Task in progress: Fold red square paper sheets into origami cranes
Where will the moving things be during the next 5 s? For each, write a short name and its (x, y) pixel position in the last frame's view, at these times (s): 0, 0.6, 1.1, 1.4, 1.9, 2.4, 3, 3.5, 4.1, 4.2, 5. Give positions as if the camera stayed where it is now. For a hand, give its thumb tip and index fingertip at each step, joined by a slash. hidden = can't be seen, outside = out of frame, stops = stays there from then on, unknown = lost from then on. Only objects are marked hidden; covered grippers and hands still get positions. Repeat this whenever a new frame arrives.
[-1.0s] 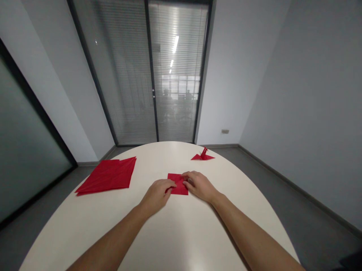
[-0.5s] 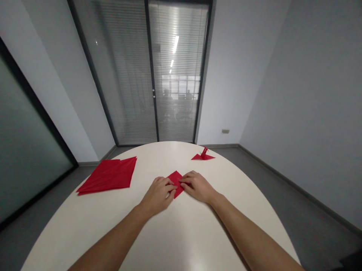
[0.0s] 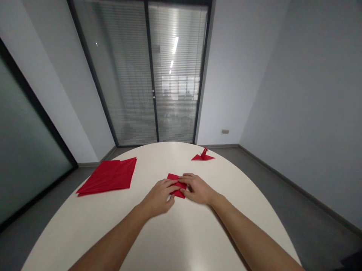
left hand: (172, 197)/(181, 189) (176, 197)/(182, 189) (175, 198)/(181, 186) (177, 202)/(180, 187) (175, 189)/(178, 190) (172, 186)/(177, 180) (169, 189)/(178, 187) (175, 192)/(176, 187) (175, 196)/(177, 184) stops
right hand: (182, 190)/(175, 181) (185, 192)/(176, 183) (184, 188)/(177, 183) (186, 184)/(179, 182) (180, 194)/(178, 188) (183, 185)/(178, 181) (185, 188)/(178, 185) (182, 192)/(176, 187) (181, 200)/(173, 182) (182, 202)/(173, 183) (181, 198)/(175, 181)

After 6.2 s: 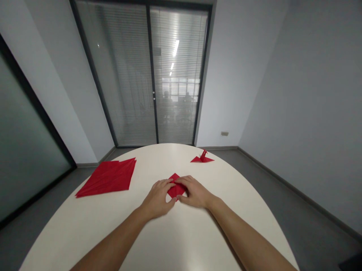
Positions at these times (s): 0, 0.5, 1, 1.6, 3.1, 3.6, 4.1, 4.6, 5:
partly folded red origami paper: (176, 187) (175, 187) (176, 186) (175, 188) (174, 188) (175, 189) (177, 191) (178, 194) (180, 195)
left hand: (175, 197)/(177, 185) (172, 194)/(175, 183) (173, 195)/(176, 181) (174, 192)/(172, 176) (169, 189)/(171, 175) (167, 185)/(168, 178) (167, 182)/(167, 183) (168, 184)/(168, 183) (171, 186)/(171, 183)
right hand: (178, 198)/(173, 183) (178, 199)/(174, 180) (178, 192)/(174, 178) (180, 187)/(177, 181) (185, 190)/(180, 189) (185, 184)/(183, 184) (182, 182)/(183, 182) (181, 183)/(181, 183) (182, 179)/(181, 179)

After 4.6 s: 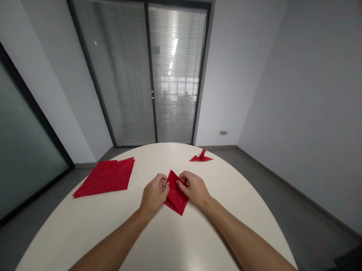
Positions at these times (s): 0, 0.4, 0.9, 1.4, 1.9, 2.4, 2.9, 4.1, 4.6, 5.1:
left hand: (167, 183)/(167, 182) (170, 186)/(170, 182) (168, 183)/(168, 179) (166, 181)/(168, 179) (167, 184)/(171, 181) (166, 181)/(172, 179) (167, 185)/(169, 176) (168, 184)/(170, 187) (168, 184)/(170, 188) (168, 190)/(173, 190)
right hand: (180, 182)/(180, 182) (180, 178)/(179, 178) (179, 181)/(175, 176) (178, 184)/(174, 178) (169, 196)/(172, 188) (173, 197)/(171, 193) (173, 196)/(172, 179) (187, 191)/(178, 180) (187, 193)/(178, 181) (187, 193)/(175, 185)

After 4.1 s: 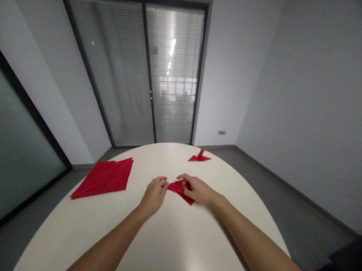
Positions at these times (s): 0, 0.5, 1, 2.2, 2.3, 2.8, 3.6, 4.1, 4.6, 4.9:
partly folded red origami paper: (181, 190) (180, 190) (180, 190) (175, 185) stops
left hand: (167, 184)/(169, 187) (166, 183)/(168, 188) (166, 189)/(172, 189) (169, 188)/(173, 185) (169, 188)/(171, 184) (168, 189)/(176, 183) (171, 192)/(173, 188) (173, 195)/(174, 191) (173, 196)/(173, 191) (170, 192)/(173, 190)
right hand: (186, 190)/(177, 179) (186, 192)/(177, 180) (186, 192)/(174, 184) (175, 207)/(170, 185) (177, 205)/(171, 187) (174, 209)/(170, 182) (183, 189)/(174, 179) (182, 192)/(174, 183) (182, 189)/(175, 183) (181, 193)/(175, 184)

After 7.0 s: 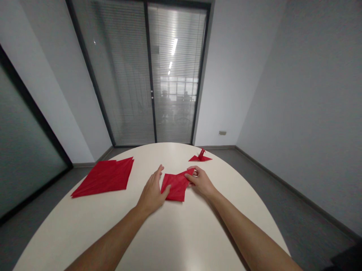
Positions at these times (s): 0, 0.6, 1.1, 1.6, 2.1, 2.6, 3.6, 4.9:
left hand: (167, 185)/(163, 166) (175, 200)/(179, 190) (172, 196)/(178, 187) (169, 192)/(173, 192) (170, 190)/(172, 191) (167, 191)/(175, 190) (171, 200)/(178, 189) (167, 188)/(171, 184)
right hand: (184, 174)/(188, 171) (184, 178)/(181, 170) (181, 187)/(176, 179) (182, 188)/(176, 186) (181, 186)/(179, 188) (182, 185)/(180, 183) (181, 187)/(176, 185) (182, 188)/(178, 190)

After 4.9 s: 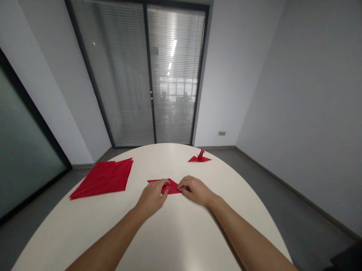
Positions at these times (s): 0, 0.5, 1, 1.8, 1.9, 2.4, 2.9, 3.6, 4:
right hand: (182, 189)/(177, 190) (178, 195)/(171, 190) unknown

